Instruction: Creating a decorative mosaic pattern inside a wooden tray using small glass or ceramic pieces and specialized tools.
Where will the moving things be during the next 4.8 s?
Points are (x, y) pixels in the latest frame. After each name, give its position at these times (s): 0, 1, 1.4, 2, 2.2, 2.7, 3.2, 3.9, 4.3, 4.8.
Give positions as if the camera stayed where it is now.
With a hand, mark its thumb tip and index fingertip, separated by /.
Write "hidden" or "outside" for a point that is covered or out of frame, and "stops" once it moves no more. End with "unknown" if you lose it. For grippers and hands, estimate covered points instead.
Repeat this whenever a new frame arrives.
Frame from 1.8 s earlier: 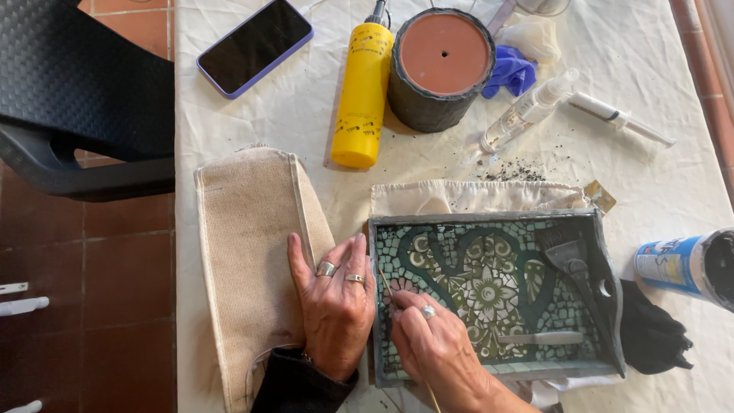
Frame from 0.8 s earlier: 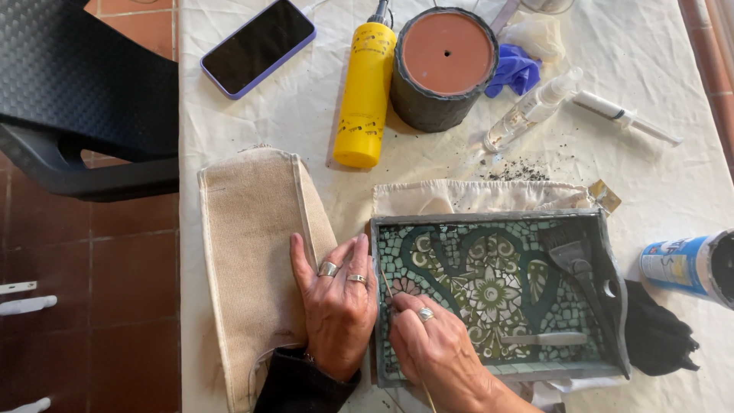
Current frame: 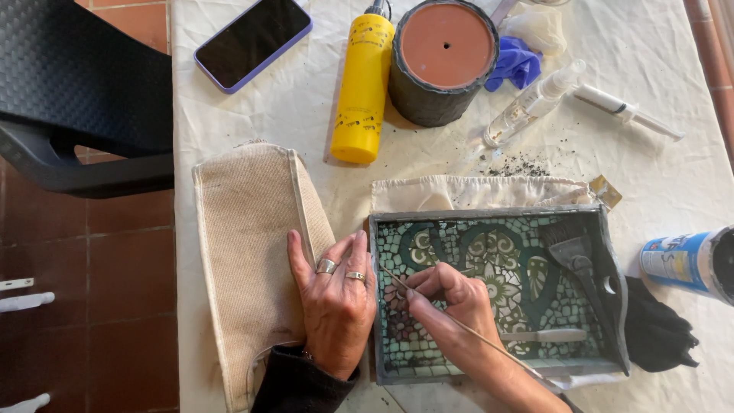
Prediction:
thin wooden stick: (462, 325) (453, 342) (464, 322) (464, 337) (460, 342) (449, 339) (456, 325) (486, 354) (532, 276) (531, 278)
left hand: (368, 261)/(361, 230) (367, 260)/(361, 230) (365, 260)/(361, 230) (365, 260)/(360, 232) (365, 260)/(359, 232) (366, 260)/(359, 231) (365, 263)/(360, 233) (366, 265)/(361, 235) (364, 327)/(351, 279) (271, 361)/(262, 338)
right hand: (413, 303)/(422, 311) (404, 307)/(416, 310) (396, 288)/(409, 292) (392, 287)/(411, 294) (393, 289)/(410, 293) (404, 284)/(419, 290) (391, 275)/(406, 282) (434, 310)/(446, 311) (539, 312)/(546, 281) (543, 341)/(546, 312)

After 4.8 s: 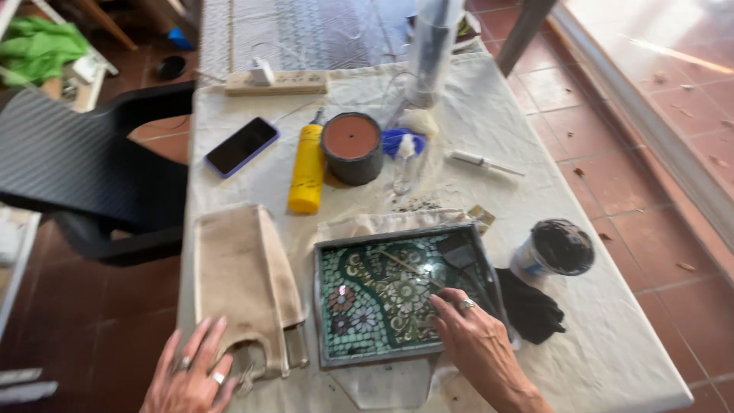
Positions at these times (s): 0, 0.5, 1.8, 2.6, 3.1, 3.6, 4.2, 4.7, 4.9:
beige canvas tool bag: (243, 289) (219, 294) (255, 383) (212, 398) (223, 398) outside outside (214, 408) (217, 405)
slim dark metal tool: hidden hidden hidden hidden hidden hidden (279, 381) (292, 412) (281, 409)
left hand: (234, 376)/(227, 356) (157, 260)/(154, 263) outside/(179, 380) outside/(144, 395) outside/(235, 397) outside/(204, 399) outside outside outside
right hand: (437, 325)/(435, 300) (330, 341)/(328, 282) (356, 383)/(349, 318) unknown

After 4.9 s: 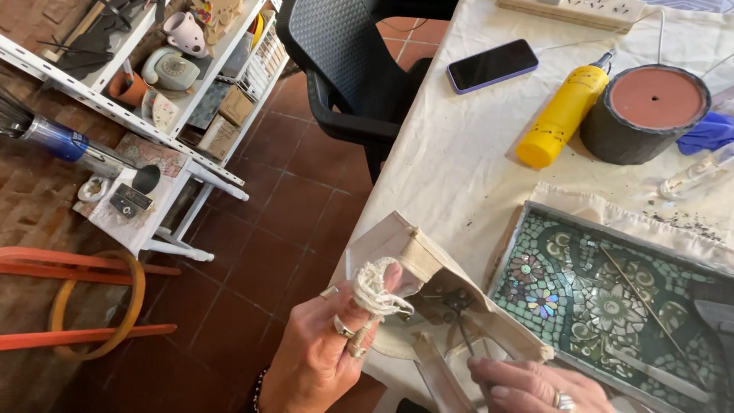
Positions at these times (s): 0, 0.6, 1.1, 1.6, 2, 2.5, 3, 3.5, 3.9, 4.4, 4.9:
beige canvas tool bag: (436, 304) (422, 289) (447, 289) (446, 306) (404, 259) (432, 223) (425, 219) stops
metal tweezers: hidden hidden hidden (488, 311) (723, 304) (677, 349) (596, 308) (635, 276) (626, 279) (583, 280) (579, 282)
left hand: (375, 322)/(389, 295) (405, 309)/(393, 246) (446, 309)/(458, 255) (427, 320)/(448, 266) (389, 215)/(402, 171) (413, 277)/(413, 283) (464, 280)/(477, 256) (578, 247)/(587, 247) (569, 266)/(571, 265) (495, 225)/(518, 207) (494, 229)/(512, 205)
right hand: (495, 399)/(500, 389) (463, 342)/(442, 307) (419, 312)/(410, 296) (538, 329)/(529, 319) outside (705, 338)/(678, 295) (601, 331)/(612, 287) (629, 295)/(647, 263) (596, 285)/(591, 269) (559, 280)/(572, 285) (551, 278)/(564, 273)

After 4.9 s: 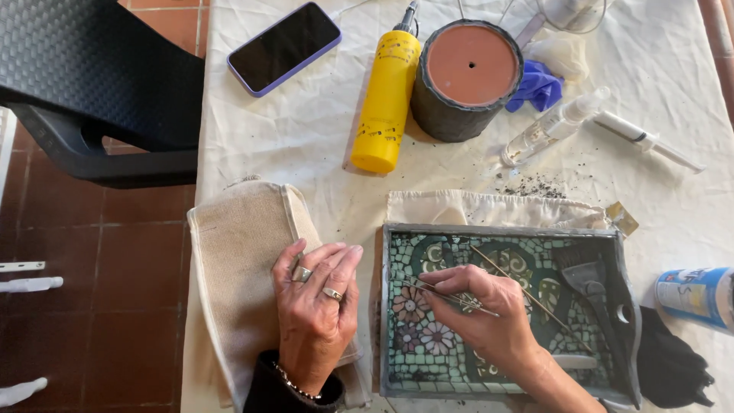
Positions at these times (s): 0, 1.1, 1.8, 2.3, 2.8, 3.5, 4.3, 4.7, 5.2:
metal tweezers: (459, 301) (453, 289) (455, 293) (425, 306) (413, 294) (418, 306) (512, 325) (462, 294) (453, 288)
left hand: (352, 273)/(360, 246) (350, 276)/(361, 251) (350, 275)/(361, 252) (351, 271)/(359, 249) (359, 270)/(365, 256) (399, 271)/(390, 265) (383, 272)/(387, 269) (373, 245)/(364, 240) (369, 259)/(377, 231)
right hand: (431, 302)/(442, 296) (433, 294)/(433, 283) (432, 299)/(461, 295) (422, 315)/(436, 320) (416, 324)/(424, 326) (418, 330)/(428, 329) (486, 326)/(521, 335) (441, 302)/(458, 300) (429, 290)/(439, 287)

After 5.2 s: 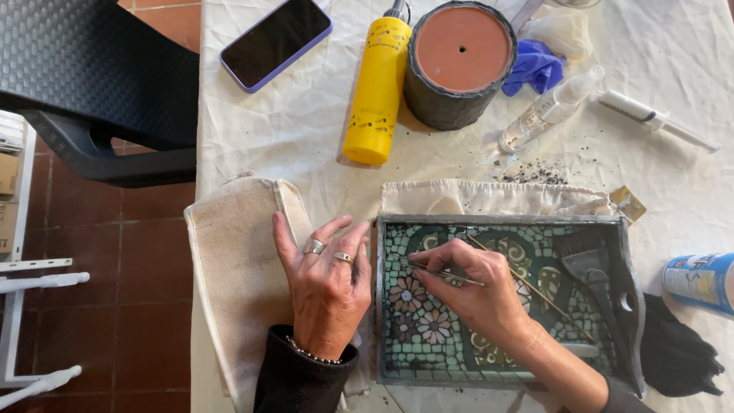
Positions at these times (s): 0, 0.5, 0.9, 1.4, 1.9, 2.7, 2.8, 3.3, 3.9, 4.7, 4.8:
metal tweezers: (447, 275) (443, 273) (445, 286) (444, 274) (440, 265) (435, 263) (435, 268) (424, 295) (440, 271) (432, 277) (433, 278)
right hand: (423, 279)/(433, 275) (424, 281)/(432, 276) (423, 281)/(444, 289) (420, 279)/(432, 276) (413, 273)/(411, 256) (405, 269)/(412, 263) (405, 270)/(414, 265) (402, 285)/(411, 285) (407, 273)/(414, 266) stops

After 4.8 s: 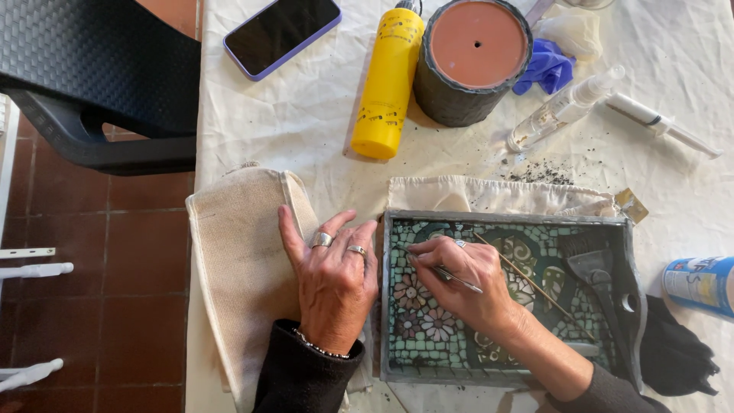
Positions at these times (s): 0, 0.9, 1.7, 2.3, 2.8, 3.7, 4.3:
metal tweezers: (445, 274) (447, 265) (449, 274) (444, 260) (444, 266) (568, 319) (591, 313)
left hand: (364, 247)/(372, 222) (365, 245)/(373, 222) (364, 246)/(372, 223) (363, 246)/(371, 223) (365, 244)/(373, 222) (416, 254)/(405, 240) (412, 241)/(407, 234)
right hand: (419, 264)/(428, 266) (416, 267)/(424, 263) (419, 277)/(430, 266) (413, 264)/(422, 258) (416, 261)/(431, 262) (521, 315)/(541, 309) (541, 309)/(567, 304)

